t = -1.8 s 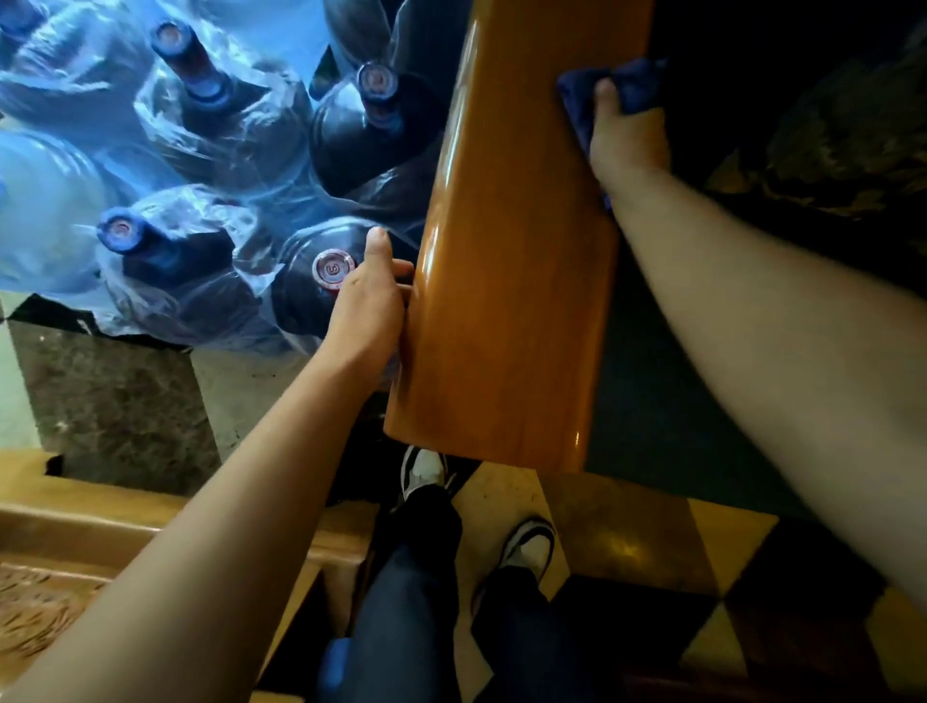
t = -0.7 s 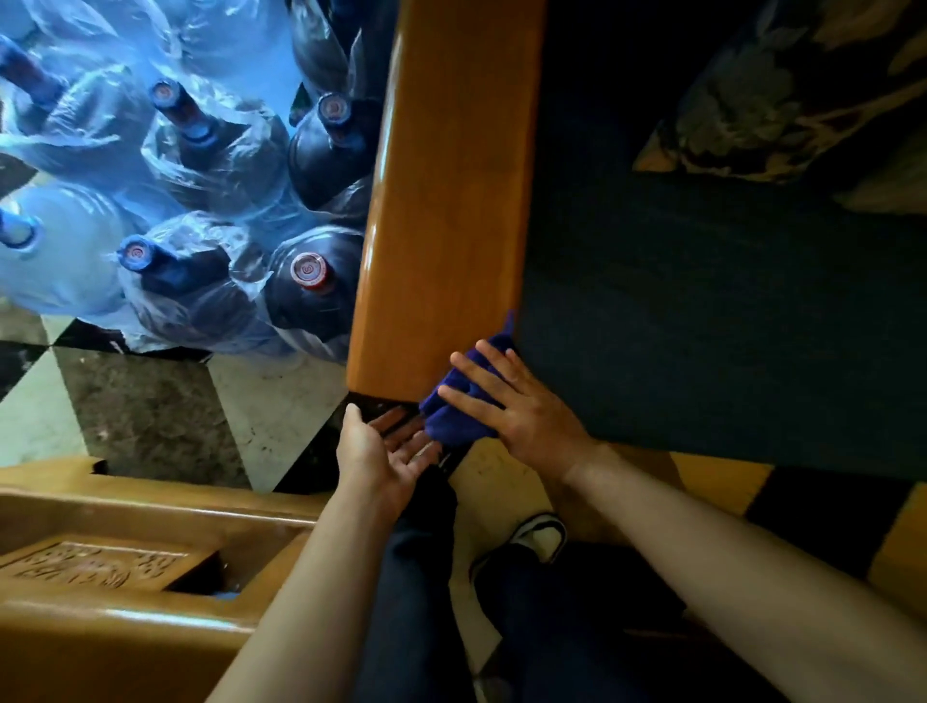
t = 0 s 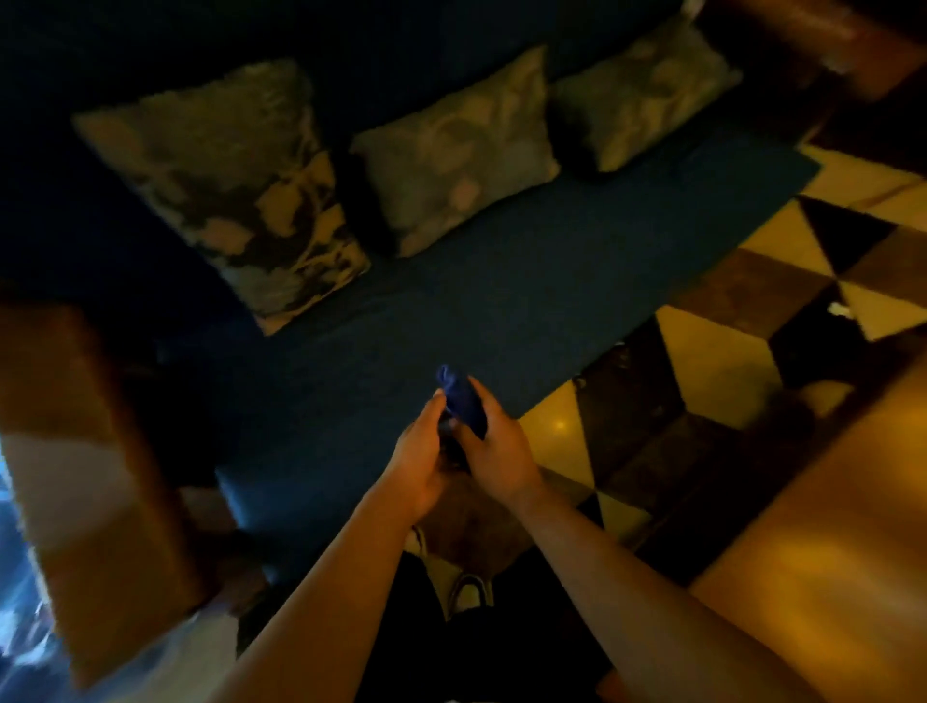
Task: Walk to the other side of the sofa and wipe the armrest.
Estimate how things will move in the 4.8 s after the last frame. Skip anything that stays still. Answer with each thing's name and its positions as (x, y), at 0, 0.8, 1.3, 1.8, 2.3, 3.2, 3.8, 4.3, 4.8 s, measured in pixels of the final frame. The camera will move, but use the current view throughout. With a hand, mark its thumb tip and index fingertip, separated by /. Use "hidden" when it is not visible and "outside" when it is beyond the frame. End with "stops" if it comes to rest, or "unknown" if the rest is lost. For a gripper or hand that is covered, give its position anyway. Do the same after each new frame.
blue rag: (461, 403) (789, 214) outside (922, 62) (874, 50) outside outside outside outside
left hand: (449, 393)/(466, 406) (811, 170)/(799, 189) outside/(922, 111) (904, 38)/(897, 54) (867, 56)/(848, 68) (712, 6)/(715, 21) outside/(660, 23) (683, 2)/(694, 13) (727, 55)/(750, 54)
right hand: (452, 418)/(468, 377) (809, 191)/(784, 206) outside outside/(925, 50) (879, 38)/(880, 35) outside unknown

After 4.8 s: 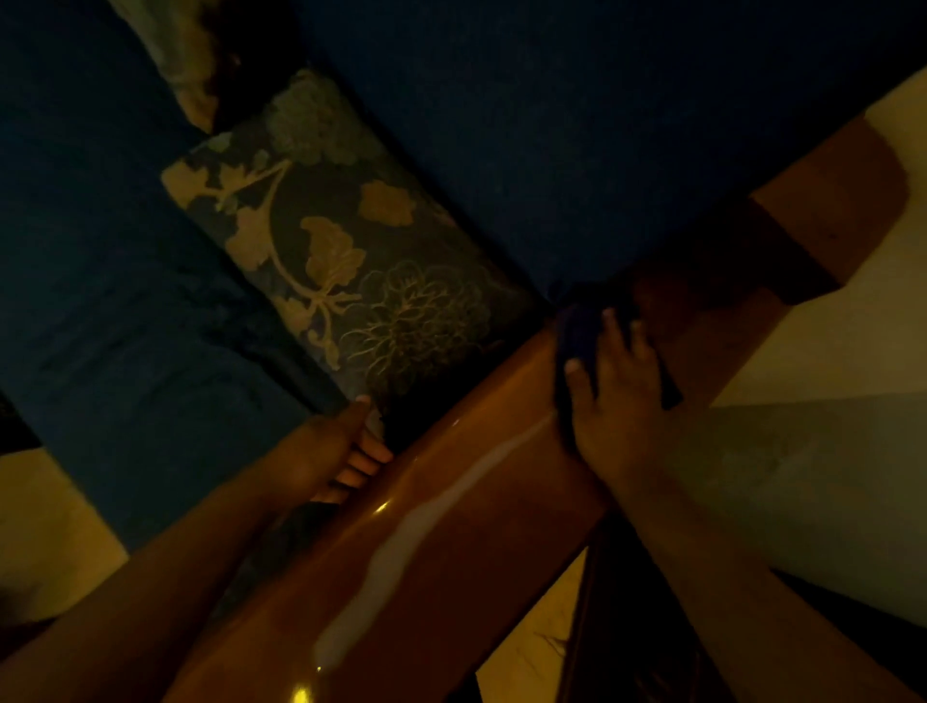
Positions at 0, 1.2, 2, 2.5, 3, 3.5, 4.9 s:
blue rag: (597, 355) (355, 520) (402, 456) (374, 492) (273, 626) (255, 626) (367, 701)
left hand: (366, 394)/(388, 461) (212, 540)/(240, 598) (200, 544)/(232, 618) (154, 564)/(196, 613) (133, 573)/(187, 622) (64, 648)/(130, 673) (236, 622)/(243, 618)
right hand: (576, 360)/(609, 320) (306, 526)/(350, 504) (391, 453)/(427, 453) (350, 480)/(385, 473) outside/(243, 623) (185, 617)/(248, 596) outside/(411, 655)

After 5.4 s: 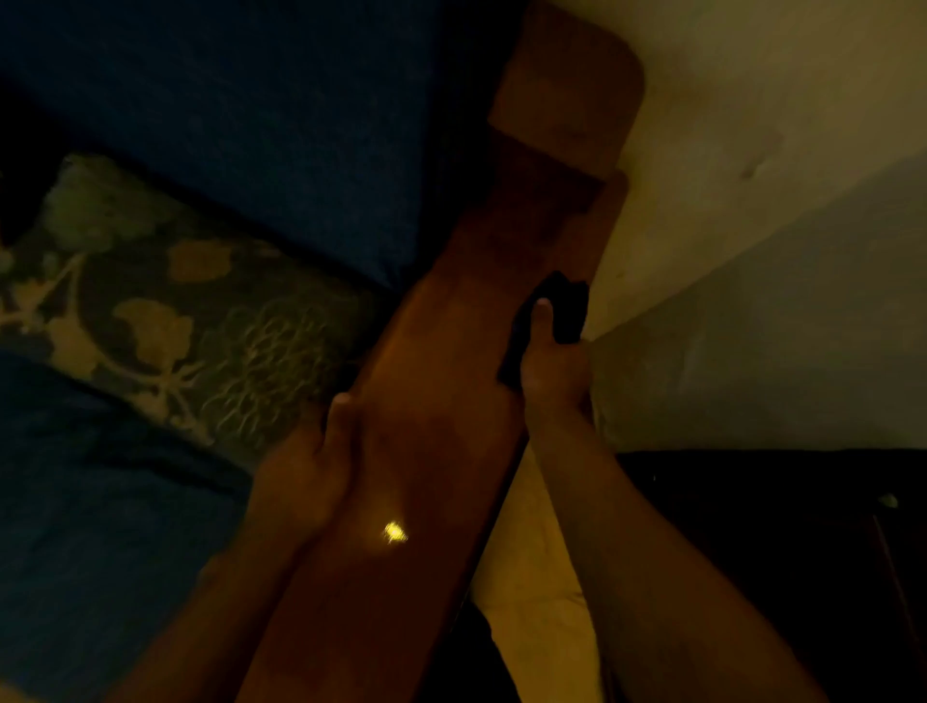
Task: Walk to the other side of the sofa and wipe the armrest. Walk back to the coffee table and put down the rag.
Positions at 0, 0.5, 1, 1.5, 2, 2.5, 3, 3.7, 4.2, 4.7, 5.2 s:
blue rag: (547, 319) (615, 205) (328, 450) outside (371, 649) (561, 271) (595, 201) outside hidden hidden hidden
left hand: (339, 393)/(352, 420) (313, 395)/(332, 433) outside outside outside (508, 462)/(484, 460) (537, 453)/(500, 427) outside unknown
right hand: (541, 299)/(551, 318) (578, 224)/(599, 223) (276, 459)/(326, 408) outside outside/(352, 636) (557, 279)/(590, 252) (586, 205)/(592, 226) outside unknown

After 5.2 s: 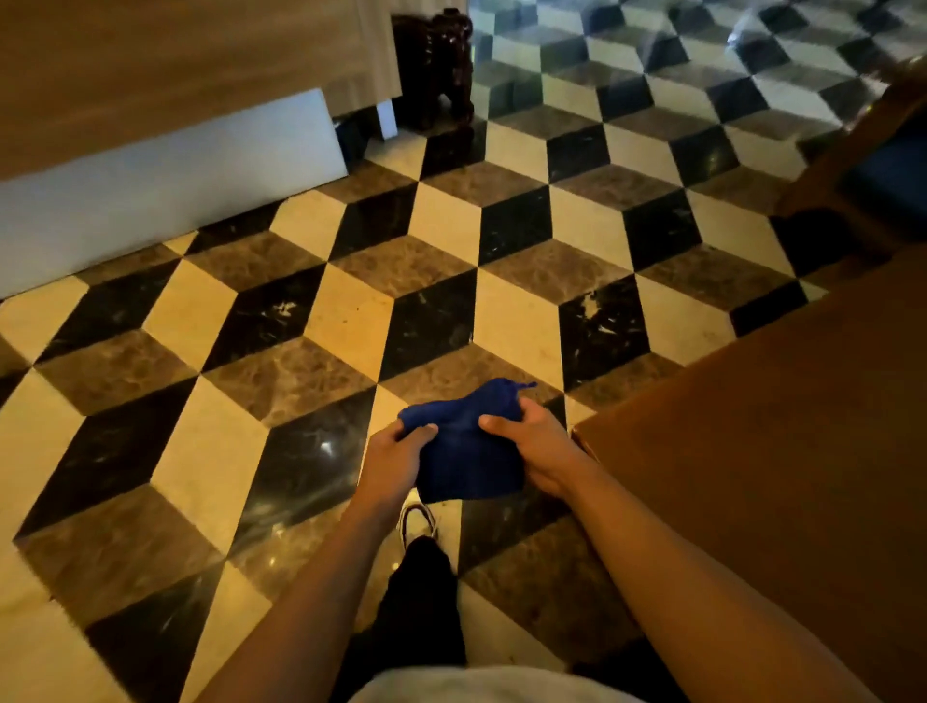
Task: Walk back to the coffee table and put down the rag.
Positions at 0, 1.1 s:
blue rag: (466, 441) (736, 170)
left hand: (433, 430)/(439, 423) (742, 145)/(741, 149)
right hand: (480, 422)/(484, 403) (763, 166)/(760, 171)

